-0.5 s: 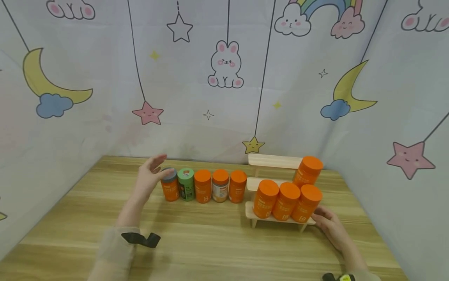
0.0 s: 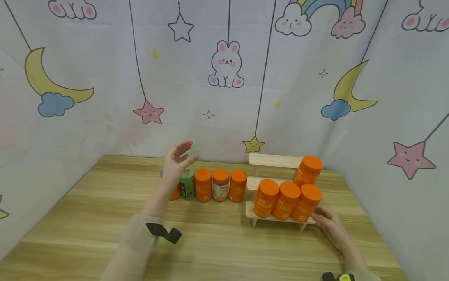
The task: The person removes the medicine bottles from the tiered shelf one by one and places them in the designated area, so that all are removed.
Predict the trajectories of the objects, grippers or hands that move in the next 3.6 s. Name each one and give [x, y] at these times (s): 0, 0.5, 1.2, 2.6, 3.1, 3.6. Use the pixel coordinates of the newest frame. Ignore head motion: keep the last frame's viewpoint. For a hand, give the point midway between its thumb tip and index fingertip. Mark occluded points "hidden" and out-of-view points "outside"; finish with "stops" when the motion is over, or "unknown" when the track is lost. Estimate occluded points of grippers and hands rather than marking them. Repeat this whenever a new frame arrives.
orange medicine bottle: [308, 172] [308, 172] [308, 172] [307, 171] [302, 166] [279, 150]
left hand: [191, 148] [232, 142] [290, 149] [307, 164] [300, 156] [273, 140]

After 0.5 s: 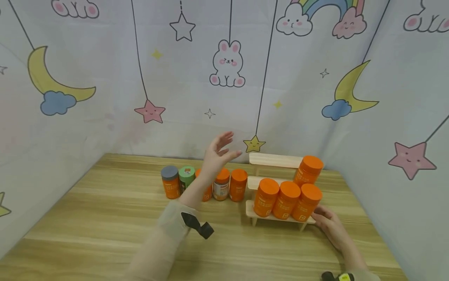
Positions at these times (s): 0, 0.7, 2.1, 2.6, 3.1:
orange medicine bottle: [308, 172] [308, 172] [307, 171] [302, 166] [280, 150]
left hand: [233, 141] [290, 149] [307, 164] [301, 156] [274, 140]

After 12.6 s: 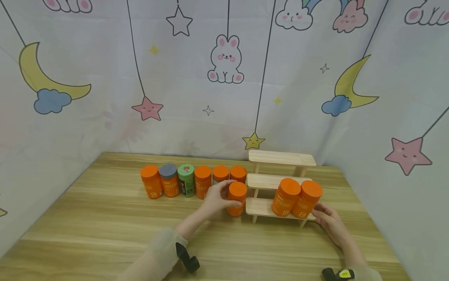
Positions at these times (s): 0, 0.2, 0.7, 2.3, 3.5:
left hand: [236, 190] [235, 187] [246, 176] [286, 186] [283, 189]

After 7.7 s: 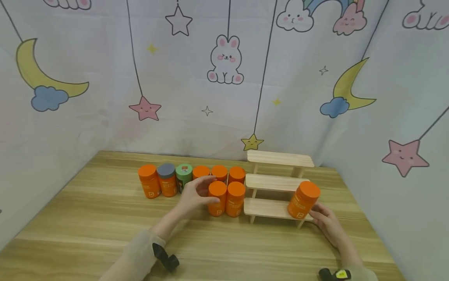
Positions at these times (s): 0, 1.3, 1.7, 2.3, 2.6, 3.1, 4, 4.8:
orange medicine bottle: [304, 200] [304, 200] [304, 200] [304, 200] [304, 200] [303, 201] [273, 202] [212, 187]
left hand: [215, 186] [271, 176] [294, 184] [304, 190] [305, 190] [303, 192] [273, 191] [210, 176]

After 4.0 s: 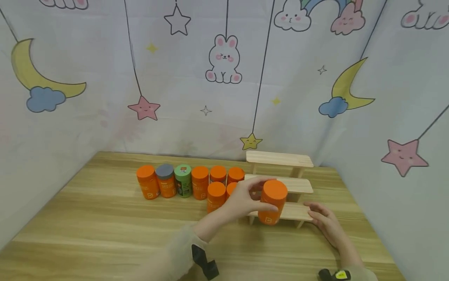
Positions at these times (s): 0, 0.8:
orange medicine bottle: [272, 202] [210, 187]
left hand: [272, 191] [208, 176]

